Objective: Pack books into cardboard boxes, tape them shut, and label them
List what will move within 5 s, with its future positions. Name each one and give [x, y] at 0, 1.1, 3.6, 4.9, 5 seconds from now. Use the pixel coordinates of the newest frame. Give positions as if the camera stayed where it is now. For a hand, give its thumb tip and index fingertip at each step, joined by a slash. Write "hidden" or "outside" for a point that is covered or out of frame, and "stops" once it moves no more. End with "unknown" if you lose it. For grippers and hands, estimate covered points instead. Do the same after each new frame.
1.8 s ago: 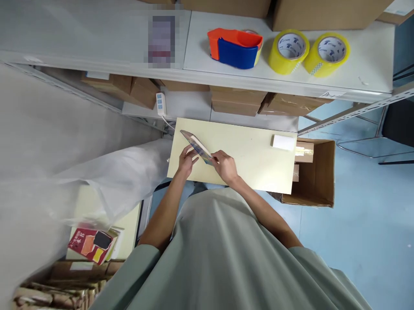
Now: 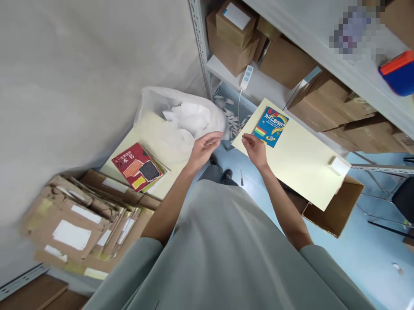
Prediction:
white foam wrapping sheet: [188, 119] [176, 115] [204, 87] [300, 160] [294, 160]
left hand: [222, 141]/[222, 135] [188, 112]/[184, 108] unknown
right hand: [242, 137]/[241, 136] [171, 119]/[177, 119] [238, 62]/[244, 69] [319, 179]/[315, 183] [317, 179]/[314, 183]

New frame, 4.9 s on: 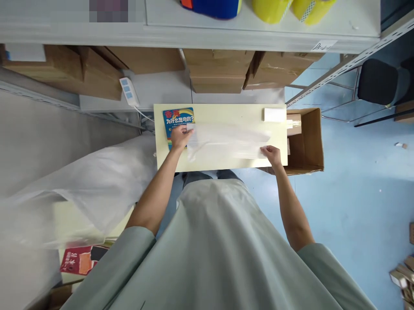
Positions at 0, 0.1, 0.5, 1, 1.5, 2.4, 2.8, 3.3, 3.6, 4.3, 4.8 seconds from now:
blue paperback book: [179, 127] [179, 127] [179, 127] [179, 127] [179, 127] [178, 129] [180, 124] [221, 138] [218, 139] stops
white foam wrapping sheet: [228, 143] [229, 142] [231, 138] [231, 138] [230, 140] [238, 137] [238, 137] [238, 137] [238, 137] [242, 138] [242, 138]
right hand: [259, 146]/[262, 151] [260, 145]/[262, 150] [261, 145]/[262, 147] [230, 141]/[232, 130] [250, 146]/[258, 135] [192, 145]/[194, 136] [194, 131]/[197, 130] [229, 139]/[233, 142] [225, 141]/[229, 144] [246, 138]/[248, 139] [258, 140]/[260, 145]

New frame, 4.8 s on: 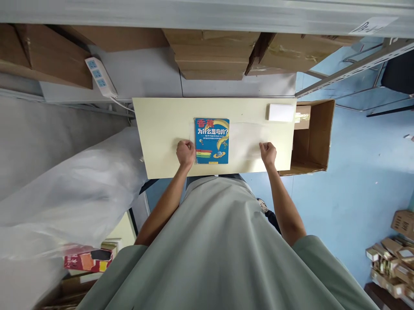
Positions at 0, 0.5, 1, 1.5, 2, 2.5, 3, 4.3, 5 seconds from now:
blue paperback book: [212, 141] [212, 141] [212, 141] [212, 141] [212, 141] [216, 146] [227, 121] [223, 134] [223, 132]
white foam wrapping sheet: [243, 140] [242, 139] [211, 139] [210, 140] [210, 140] [217, 146] [226, 122] [223, 132] [223, 131]
left hand: [190, 143]/[191, 143] [193, 142]/[195, 145] [194, 144]/[196, 146] [195, 141]/[196, 144] [198, 142]/[197, 147] [210, 138]/[210, 142] [217, 128]/[222, 128] [219, 150]/[228, 146] [219, 149]/[228, 144]
right hand: [260, 142]/[263, 148] [247, 145]/[251, 150] [196, 143]/[196, 144] [208, 144]/[205, 137] [214, 149]/[215, 136] [213, 126]/[205, 123] [235, 124]/[230, 129] [234, 145]/[232, 145] [233, 149]/[228, 146]

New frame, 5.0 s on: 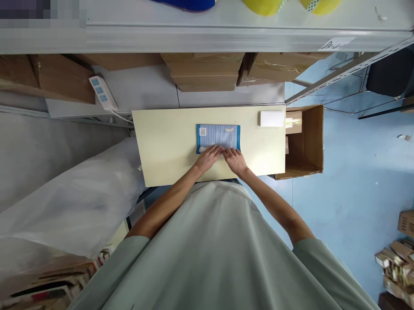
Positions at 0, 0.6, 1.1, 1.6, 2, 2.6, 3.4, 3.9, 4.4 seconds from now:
blue paperback book: [218, 139] [219, 134] [220, 145] [220, 148] [218, 151] [198, 147] [166, 139] [162, 141] [162, 141]
white foam wrapping sheet: [218, 138] [219, 134] [220, 145] [220, 148] [218, 151] [198, 147] [165, 138] [160, 141] [160, 141]
left hand: [215, 155]/[223, 150] [214, 146]/[216, 144] [213, 136]/[213, 135] [207, 139]/[209, 136] [207, 147]/[208, 144] [182, 152]/[182, 144] [152, 149]/[150, 139] [131, 184]/[131, 173] [105, 281]/[107, 266]
right hand: [228, 154]/[223, 152] [237, 145]/[230, 142] [234, 133]/[233, 132] [230, 131]/[227, 129] [231, 142]/[232, 136] [212, 157]/[213, 149] [183, 147]/[182, 137] [161, 170]/[165, 164] [119, 244]/[124, 235]

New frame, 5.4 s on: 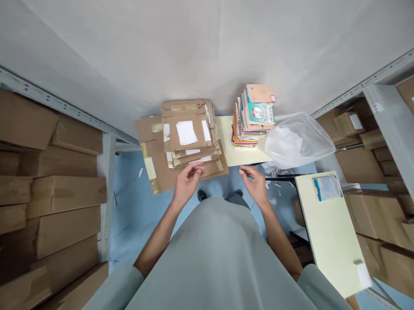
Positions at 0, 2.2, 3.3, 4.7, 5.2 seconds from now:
cardboard box with white label and yellow tape: [175, 159] [175, 159] hidden [33, 121] [40, 92]
right hand: [241, 171]/[238, 169] [195, 168]/[195, 147] [195, 143]/[185, 129] [197, 160]/[185, 152] [179, 145]/[188, 133]

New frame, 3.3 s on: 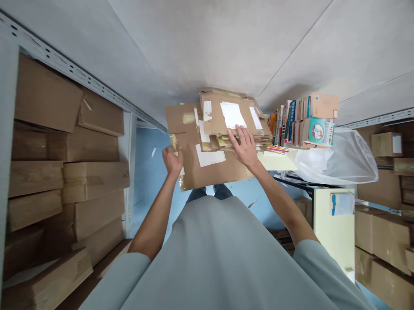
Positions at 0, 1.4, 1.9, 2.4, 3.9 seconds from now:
cardboard box with white label and yellow tape: hidden [81, 108] [97, 76] [232, 86] [342, 235]
right hand: [234, 146]/[227, 130] [227, 160]/[216, 150] [220, 148]/[227, 134] [298, 181]/[300, 175] outside

